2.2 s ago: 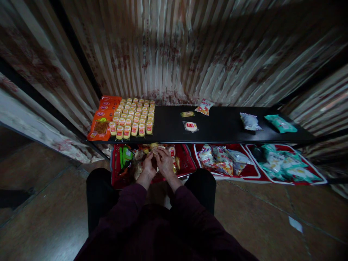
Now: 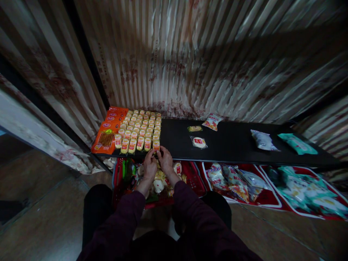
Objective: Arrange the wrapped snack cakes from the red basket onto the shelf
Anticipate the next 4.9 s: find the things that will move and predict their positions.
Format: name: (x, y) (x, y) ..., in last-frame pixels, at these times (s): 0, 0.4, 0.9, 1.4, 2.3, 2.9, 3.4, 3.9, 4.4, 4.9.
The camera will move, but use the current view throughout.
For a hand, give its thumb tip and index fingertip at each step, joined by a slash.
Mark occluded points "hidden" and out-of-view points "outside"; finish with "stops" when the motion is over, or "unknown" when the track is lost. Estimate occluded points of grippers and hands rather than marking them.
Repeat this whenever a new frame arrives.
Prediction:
left hand: (156, 159)/(156, 151) (156, 160)/(158, 152) (155, 161)/(158, 153) (154, 161)/(158, 153) (145, 155)/(144, 145) (136, 153)/(133, 143) (136, 151)/(134, 142) (136, 148)/(133, 139) (137, 147)/(133, 137) (140, 147)/(135, 137)
right hand: (159, 151)/(159, 147) (159, 152)/(158, 147) (159, 151)/(158, 146) (159, 153)/(159, 146) (153, 151)/(155, 141) (152, 147)/(157, 138) (151, 147)/(157, 138) (152, 147)/(157, 137) (151, 146)/(158, 137) (149, 145)/(160, 135)

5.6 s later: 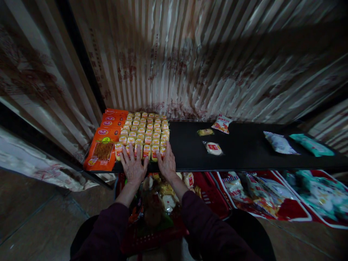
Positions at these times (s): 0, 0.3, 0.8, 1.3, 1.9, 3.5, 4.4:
right hand: (158, 152)/(167, 141) (158, 151)/(166, 141) (158, 153)/(169, 142) (164, 155)/(171, 145) (168, 183)/(169, 169) (177, 192)/(177, 190) (175, 193)/(174, 191)

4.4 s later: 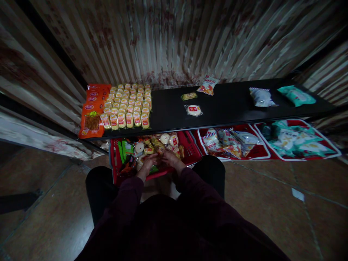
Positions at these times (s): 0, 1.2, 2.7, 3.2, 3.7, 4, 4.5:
yellow wrapped snack cake with red label: (160, 154) (162, 152) (159, 144) (161, 141) (160, 137) stops
left hand: (157, 159)/(158, 155) (159, 156)/(159, 152) (159, 148)/(156, 146) (161, 147)/(159, 145) (161, 143)/(160, 140) (160, 142)/(157, 137) (161, 143)/(160, 141)
right hand: (161, 150)/(161, 149) (164, 143)/(161, 144) (163, 143)/(162, 143) (163, 144)/(164, 143) (168, 141)/(165, 142) (165, 142)/(165, 139) (166, 142)/(164, 139)

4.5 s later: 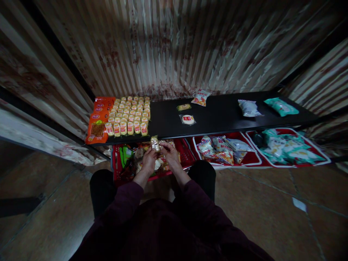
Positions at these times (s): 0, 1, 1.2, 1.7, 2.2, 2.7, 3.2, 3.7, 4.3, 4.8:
yellow wrapped snack cake with red label: (155, 144) (158, 142) (158, 141) (162, 139) (162, 136) (162, 132) (161, 128) (160, 126) (159, 119) (158, 112)
left hand: (157, 148)/(156, 146) (158, 148)/(158, 148) (159, 147)/(159, 148) (161, 144)/(159, 143) (161, 144)/(159, 140) (162, 143)/(162, 136) (159, 139)/(161, 132) (157, 136)/(159, 129) (157, 128)/(158, 123) (159, 118)/(160, 115)
right hand: (161, 147)/(160, 145) (162, 146)/(158, 143) (161, 146)/(158, 143) (164, 145)/(163, 140) (166, 141)/(166, 137) (165, 136)/(162, 134) (164, 134)/(164, 131) (162, 131)/(161, 129) (161, 124)/(160, 123) (161, 118)/(160, 117)

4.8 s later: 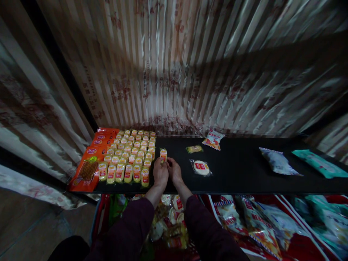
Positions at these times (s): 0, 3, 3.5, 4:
yellow wrapped snack cake with red label: (164, 155) (159, 136) stops
left hand: (163, 163)/(165, 159) (175, 140)/(171, 138) (173, 145)/(173, 143) (167, 164)/(168, 161)

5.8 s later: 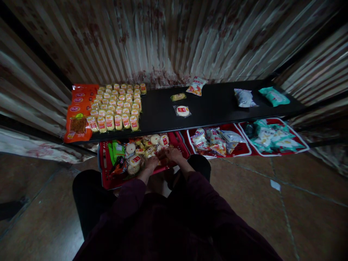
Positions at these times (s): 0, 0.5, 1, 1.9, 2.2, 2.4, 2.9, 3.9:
yellow wrapped snack cake with red label: (161, 154) (160, 154) (155, 152) (151, 150) (151, 150) (152, 151) (152, 148) (154, 152)
right hand: (166, 152)/(166, 153) (164, 152)/(163, 153) (160, 150)/(160, 149) (156, 157)/(157, 151) (156, 154)/(156, 148) (157, 152)/(156, 148) (156, 151)/(156, 146) (154, 156)/(151, 149)

